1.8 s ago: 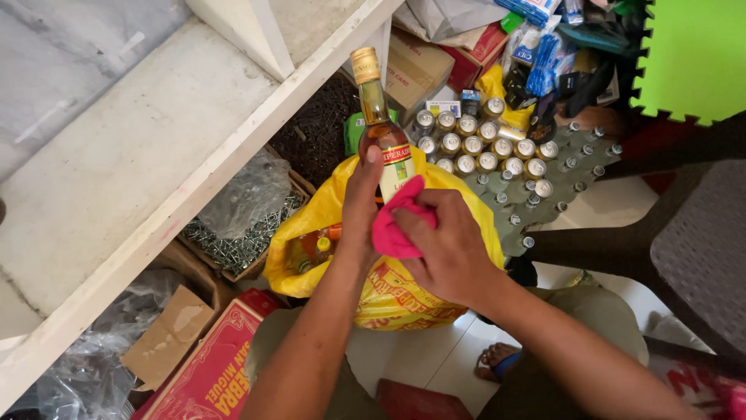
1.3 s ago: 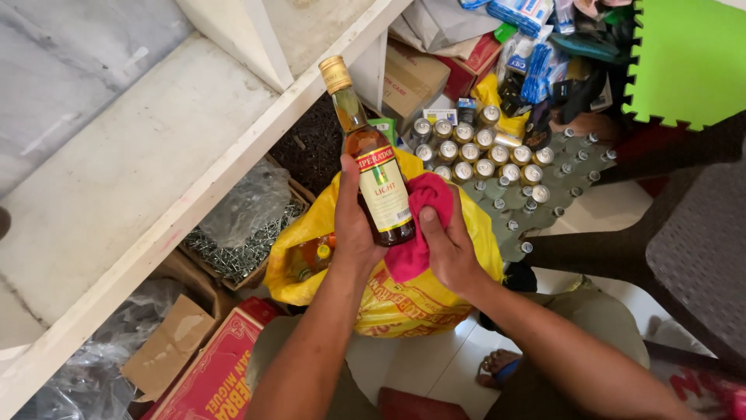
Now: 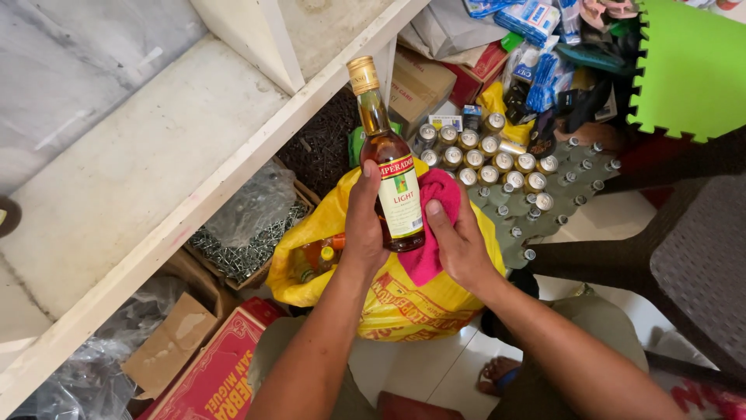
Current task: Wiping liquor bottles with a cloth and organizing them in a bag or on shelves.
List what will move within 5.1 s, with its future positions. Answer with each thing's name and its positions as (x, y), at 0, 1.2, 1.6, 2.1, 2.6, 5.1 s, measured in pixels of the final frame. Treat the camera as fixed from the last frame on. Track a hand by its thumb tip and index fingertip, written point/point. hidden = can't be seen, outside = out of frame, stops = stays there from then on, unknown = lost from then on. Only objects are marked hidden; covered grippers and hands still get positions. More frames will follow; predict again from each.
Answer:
amber liquor bottle with gold cap: (388, 165) (396, 169) (398, 169) (401, 173) (405, 180) (346, 192)
pink cloth: (431, 224) (440, 230) (440, 230) (442, 233) (444, 237) (359, 337)
left hand: (365, 167)/(393, 157) (372, 170)/(398, 159) (373, 171)/(397, 158) (383, 173)/(402, 156) (391, 178)/(408, 159) (318, 184)/(363, 184)
right hand: (432, 202)/(424, 196) (449, 181)/(425, 206) (446, 186)/(425, 195) (417, 215)/(417, 178) (436, 202)/(423, 202) outside

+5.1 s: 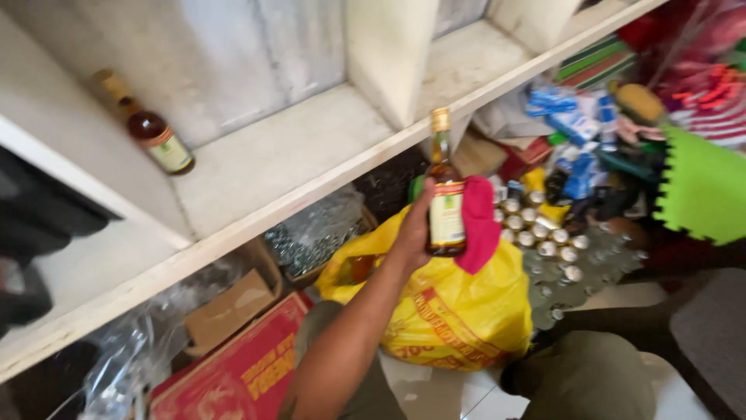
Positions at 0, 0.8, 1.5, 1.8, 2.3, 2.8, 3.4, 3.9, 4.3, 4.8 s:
amber liquor bottle with gold cap: (444, 190) (414, 203) (283, 193) (242, 186) (201, 181) (209, 181) (208, 179) (202, 182) stops
pink cloth: (478, 224) (443, 263) (312, 233) (264, 219) (216, 194) (207, 180) (202, 178) (200, 179) stops
left hand: (430, 179)/(454, 190) (402, 197)/(420, 195) (304, 214)/(258, 193) (248, 195)/(207, 194) (184, 167)/(160, 180) (212, 183)/(172, 190) (213, 191)/(175, 195) stops
right hand: (719, 247)/(687, 192) (433, 235)/(433, 223) (284, 236)/(276, 206) (242, 210)/(230, 186) (188, 174)/(186, 163) (196, 176)/(184, 162) (196, 182)/(187, 156) (201, 188)/(192, 166) (199, 186)/(187, 164) (196, 188)/(182, 163)

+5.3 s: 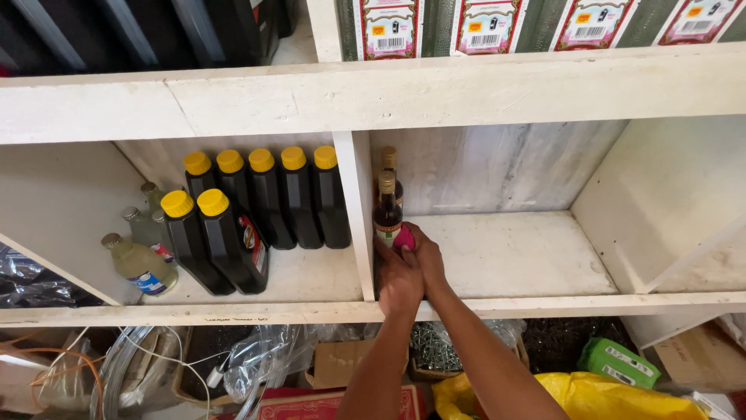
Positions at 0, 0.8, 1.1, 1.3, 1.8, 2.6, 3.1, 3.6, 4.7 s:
pink cloth: (404, 238) (406, 237) (468, 274) (582, 380) outside hidden outside outside outside
left hand: (409, 252)/(374, 239) (405, 251)/(378, 239) (403, 260)/(404, 267) (398, 263)/(386, 253) (486, 317)/(485, 296) outside outside outside outside
right hand: (402, 246)/(399, 221) (400, 246)/(404, 220) (461, 265)/(484, 246) (570, 361)/(603, 339) outside unknown

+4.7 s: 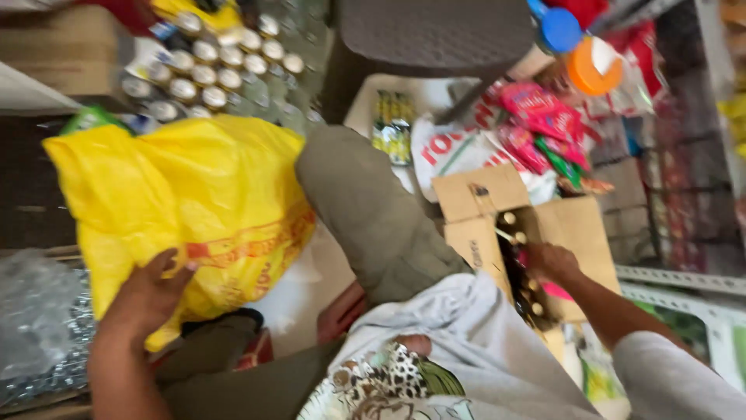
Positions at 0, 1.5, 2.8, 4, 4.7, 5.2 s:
pink cloth: (556, 289) (591, 225) (122, 106) (132, 161) (101, 157) (88, 177)
amber liquor bottle with gold cap: hidden (532, 176) (122, 175) (92, 124) (55, 130) (35, 138)
left hand: (192, 268)/(173, 258) (225, 254)/(222, 233) (68, 172)/(124, 159) (19, 120)/(80, 116) outside/(58, 117) outside/(33, 127)
right hand: (538, 269)/(534, 261) (582, 232)/(561, 215) (78, 74)/(87, 47) (123, 175)/(111, 147) (83, 163)/(71, 134) (103, 197)/(69, 159)

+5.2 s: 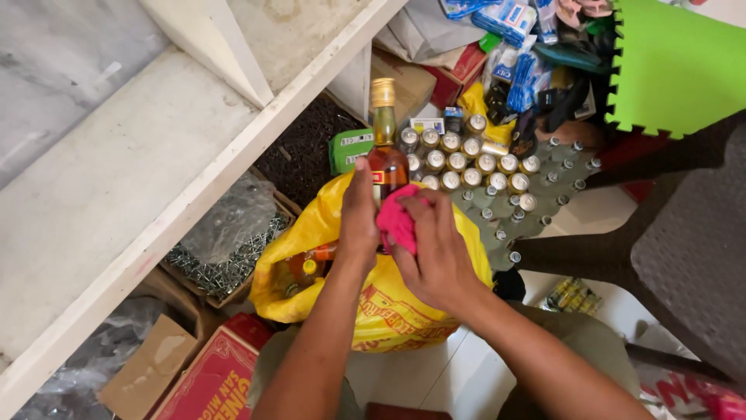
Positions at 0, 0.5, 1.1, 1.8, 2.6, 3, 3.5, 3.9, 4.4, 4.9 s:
pink cloth: (397, 219) (420, 189) (437, 177) (464, 177) (493, 181) (501, 181) (494, 173) (495, 170) (506, 178) (503, 175)
amber liquor bottle with gold cap: (387, 170) (405, 183) (404, 182) (428, 202) (448, 228) (452, 231) (449, 223) (449, 223) (451, 234) (447, 230)
left hand: (365, 158)/(382, 156) (378, 166)/(395, 164) (381, 158)/(390, 154) (411, 186)/(427, 193) (462, 238)/(454, 242) (464, 241)/(464, 248) (481, 250)/(445, 244) (474, 241)/(459, 237) (460, 250)/(458, 244) (458, 240)/(450, 238)
right hand: (392, 237)/(401, 202) (411, 195)/(422, 159) (433, 174)/(440, 132) (451, 172)/(482, 124) (455, 186)/(460, 172) (471, 178)/(466, 177) (469, 164)/(468, 167) (469, 169)/(469, 164) (494, 175)/(463, 183) (486, 167)/(460, 173)

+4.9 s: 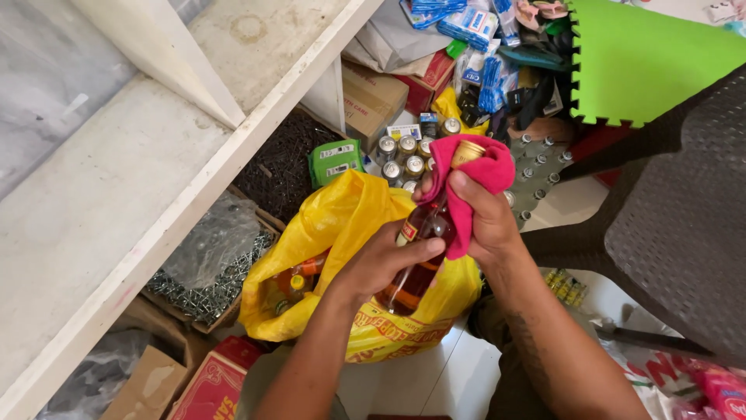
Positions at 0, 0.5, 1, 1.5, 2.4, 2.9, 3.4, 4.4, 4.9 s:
pink cloth: (476, 177) (473, 172) (476, 177) (497, 153) (493, 156) (386, 215) (401, 194) (381, 229) (440, 208)
amber liquor bottle with gold cap: (427, 233) (420, 219) (422, 210) (432, 228) (435, 232) (365, 194) (367, 190) (363, 191) (370, 191)
left hand: (437, 243)/(431, 242) (398, 198)/(426, 225) (409, 203)/(421, 222) (456, 245)/(431, 230) (456, 228)/(437, 249) (342, 158)/(361, 187) (337, 156)/(358, 174) (338, 168)/(360, 175) (334, 176)/(384, 183)
right hand: (458, 171)/(436, 177) (452, 150)/(450, 159) (446, 154)/(448, 168) (478, 156)/(480, 140) (486, 145)/(488, 143) (367, 256)/(390, 192) (387, 208)/(397, 176) (380, 245)/(382, 228) (469, 169)/(455, 173)

